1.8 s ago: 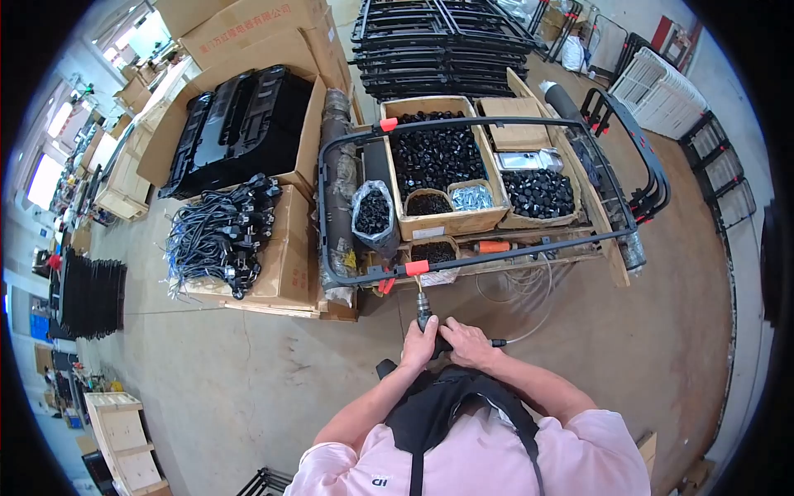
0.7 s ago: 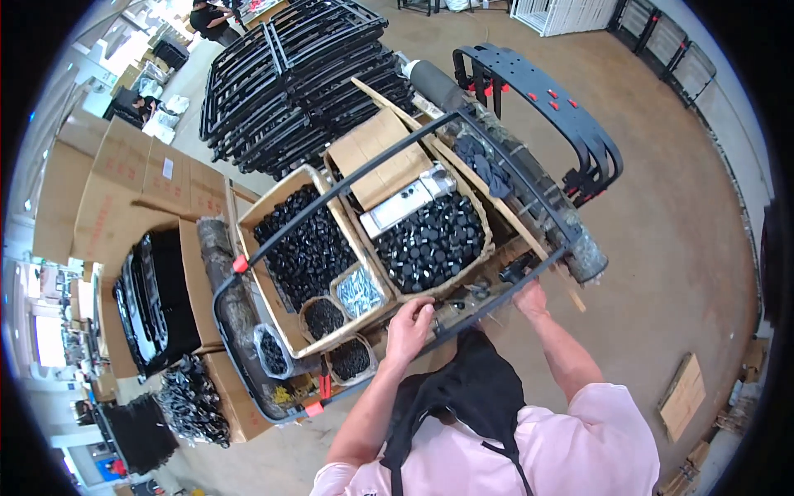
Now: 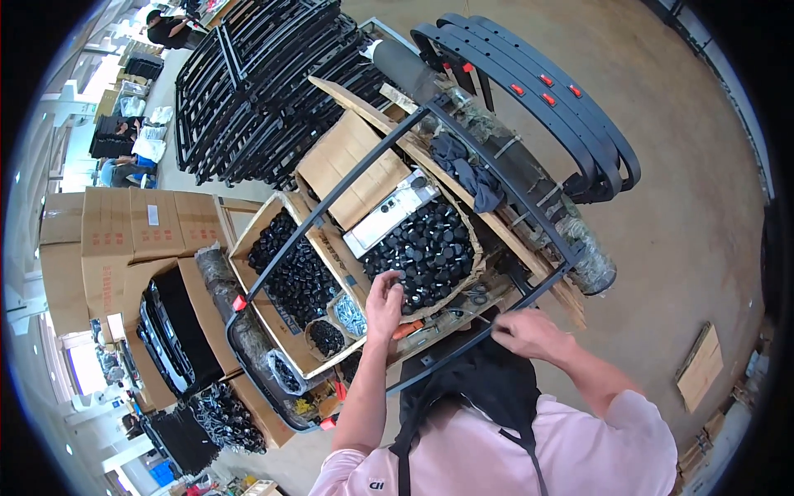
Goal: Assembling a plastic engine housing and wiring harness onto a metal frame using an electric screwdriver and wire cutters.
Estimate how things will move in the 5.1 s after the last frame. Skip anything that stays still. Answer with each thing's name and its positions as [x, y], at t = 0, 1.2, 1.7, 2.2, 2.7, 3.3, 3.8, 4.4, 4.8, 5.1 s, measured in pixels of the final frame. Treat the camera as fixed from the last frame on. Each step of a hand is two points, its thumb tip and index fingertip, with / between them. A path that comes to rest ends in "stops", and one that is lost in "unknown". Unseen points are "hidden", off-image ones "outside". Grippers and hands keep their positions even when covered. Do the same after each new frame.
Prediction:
black tubular metal frame with red clips: [397, 267] [397, 267] [397, 267] [418, 261] [419, 263] [428, 258] [419, 262] [412, 271] stops
round black plastic end cap: [397, 280] [420, 106] [408, 102] [420, 105] [415, 105] hidden hidden hidden hidden hidden
round black plastic end cap: hidden [519, 286] [568, 287] [575, 275] [573, 269] [578, 276] hidden hidden hidden hidden
left hand: [400, 284]/[398, 274] [416, 114]/[418, 99] [414, 106]/[414, 94] [416, 104]/[426, 96] [427, 105]/[427, 96] [433, 104]/[434, 94] [413, 104]/[423, 95] [425, 106]/[423, 92] stops
right hand: [500, 333]/[504, 329] [515, 299]/[517, 280] [566, 297]/[567, 279] [577, 287]/[578, 269] [568, 275]/[579, 263] [565, 280]/[586, 267] [561, 272]/[582, 278] [583, 285]/[587, 282] stops

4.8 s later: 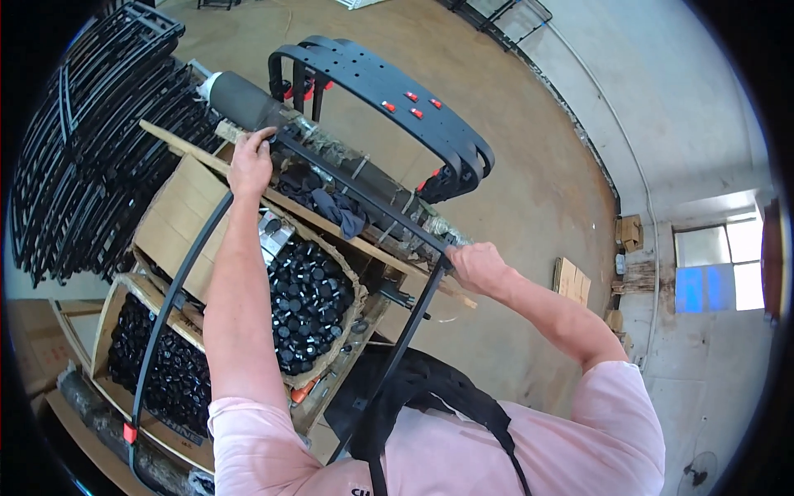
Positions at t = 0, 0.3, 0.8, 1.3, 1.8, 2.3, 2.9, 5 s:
black tubular metal frame with red clips: [275, 325] [274, 325] [269, 321] [261, 329] [257, 363] [260, 361] [237, 359] [222, 392]
left hand: [262, 141]/[268, 129] [263, 144]/[265, 127] [286, 142]/[252, 120] [191, 169]/[175, 164] [307, 435]/[304, 433] [328, 443]/[325, 441] [318, 427]/[313, 426] unknown
right hand: [462, 268]/[464, 264] [461, 273]/[463, 265] [440, 262]/[460, 269] [438, 260]/[456, 267] [285, 145]/[266, 142] [281, 123]/[284, 122] [266, 127]/[262, 117] [339, 419]/[333, 386]

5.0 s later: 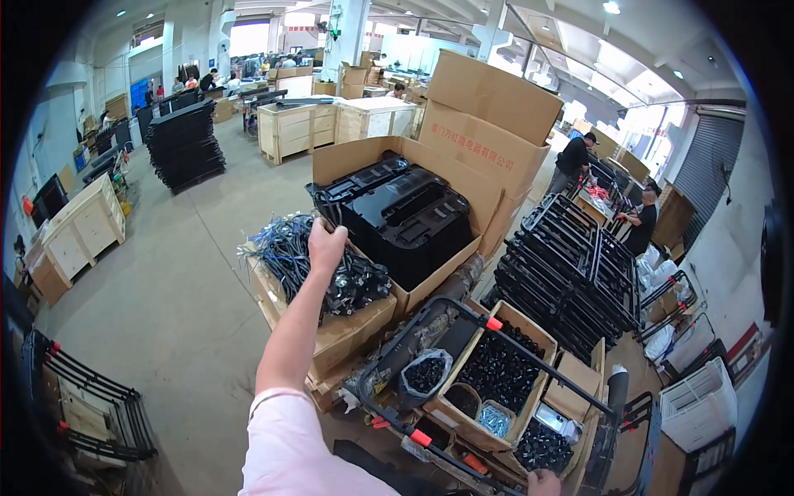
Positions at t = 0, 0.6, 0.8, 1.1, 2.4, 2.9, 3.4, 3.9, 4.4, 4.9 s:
black tubular metal frame with red clips: [484, 403] [500, 413] stops
black power cord with colored wire ends: [330, 221] [483, 437] [536, 443] [533, 452] outside outside outside [358, 468] [355, 449] [363, 441]
left hand: [343, 232]/[334, 235] [441, 473]/[440, 458] [442, 414]/[447, 411] [525, 352]/[543, 343] outside outside [374, 482]/[382, 476] [359, 451]/[365, 447] [359, 429]/[368, 434] [368, 425]/[377, 430]
right hand: [532, 472]/[540, 470] [565, 367]/[552, 361] [564, 411]/[548, 408] [537, 448]/[509, 447] outside outside [390, 489]/[380, 495] [363, 456]/[367, 461] [363, 443]/[351, 451] [365, 436]/[355, 446]

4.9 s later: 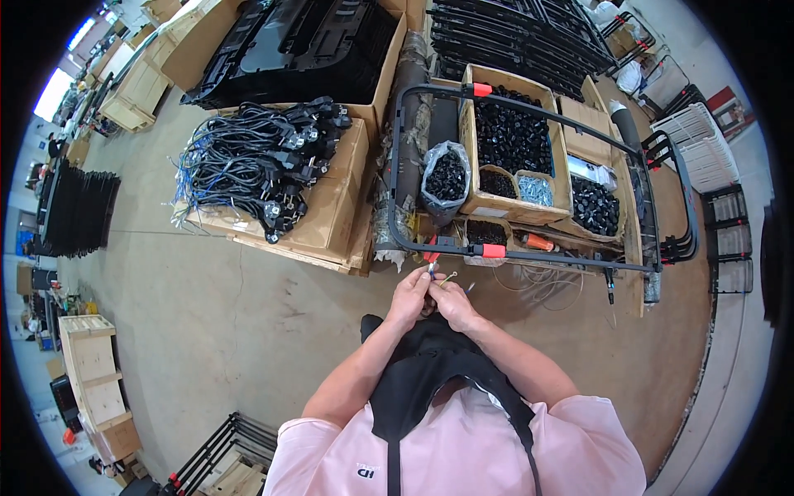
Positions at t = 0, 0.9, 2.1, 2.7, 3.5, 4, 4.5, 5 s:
black power cord with colored wire ends: [431, 291] [422, 284] [415, 282] [411, 275] [416, 254] [414, 235] stops
left hand: [424, 272]/[435, 270] [421, 261]/[425, 263] [408, 293]/[403, 293] [413, 288]/[414, 290] [409, 294]/[414, 293] [417, 263]/[422, 266] stops
right hand: [429, 284]/[426, 300] [424, 274]/[415, 287] [422, 258]/[412, 268] [419, 236]/[434, 243] [434, 177]/[425, 184] [414, 155]/[406, 153] [403, 202]/[409, 205] [447, 165]/[446, 163]

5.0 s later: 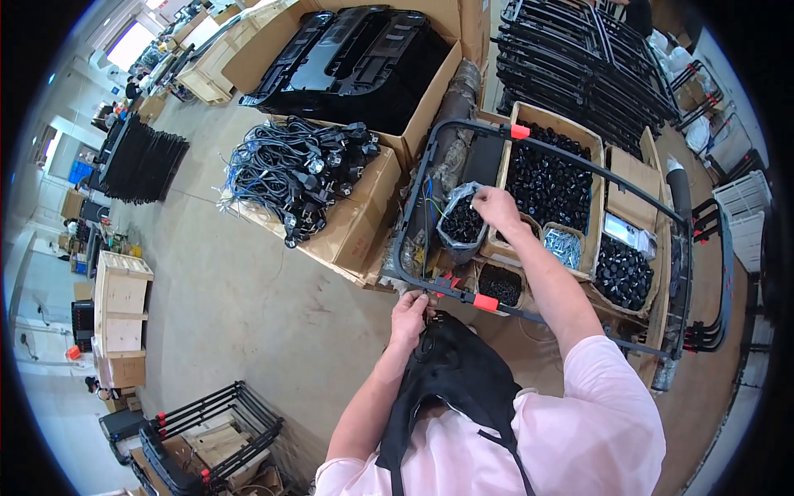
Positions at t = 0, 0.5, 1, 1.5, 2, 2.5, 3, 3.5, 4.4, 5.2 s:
black power cord with colored wire ends: [424, 270] [422, 273] [430, 270] [433, 277] [431, 279] [433, 270] [425, 294] [423, 286] [422, 293] [417, 294]
small black strain relief clip: hidden [471, 197] [479, 240] [436, 306] [429, 298] [429, 294] hidden hidden [421, 295] [417, 294]
right hand: [471, 205]/[473, 203] [474, 207]/[475, 201] [482, 237]/[479, 233] [444, 298]/[440, 302] [434, 295]/[427, 299] [434, 299]/[434, 292] [430, 298]/[427, 293] [434, 292]/[434, 283] [426, 294]/[421, 289] [426, 299]/[421, 293]

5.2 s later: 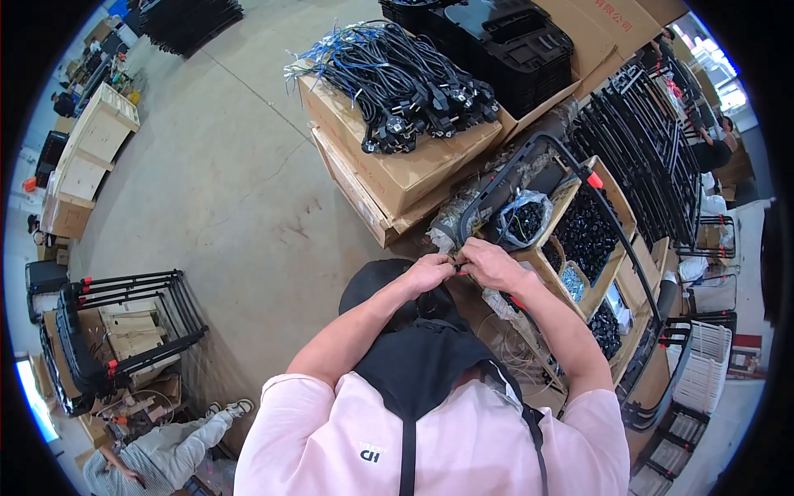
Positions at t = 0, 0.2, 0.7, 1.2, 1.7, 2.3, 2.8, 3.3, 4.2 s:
black tubular metal frame with red clips: [563, 257] [563, 257] [563, 257] [563, 257] [563, 257] [563, 257] [563, 257] [563, 257] [568, 275]
black power cord with colored wire ends: [458, 262] [457, 260] [463, 271] [464, 272] [463, 271] [458, 264] [455, 258] [482, 242] [501, 243]
small black strain relief clip: [458, 262] [456, 267] [453, 278] [451, 279] [450, 281] [448, 278] hidden hidden hidden
red-handled pliers: [466, 266] [466, 266] [466, 266] [460, 287] [446, 317] [441, 305] [443, 303] [446, 297] [450, 284]
left hand: [452, 272]/[452, 276] [452, 270]/[451, 274] [449, 278]/[446, 284] [449, 280]/[448, 286] [449, 282]/[448, 288] [446, 278]/[446, 282] [448, 270]/[444, 278] [464, 260]/[451, 261] [490, 252]/[477, 244]
right hand: [468, 271]/[467, 263] [465, 270]/[464, 265] [457, 290]/[472, 283] [459, 272]/[458, 281] [436, 322]/[447, 320] [438, 321]/[457, 309] [440, 323]/[468, 302] [435, 318]/[473, 296] [431, 296]/[469, 288]

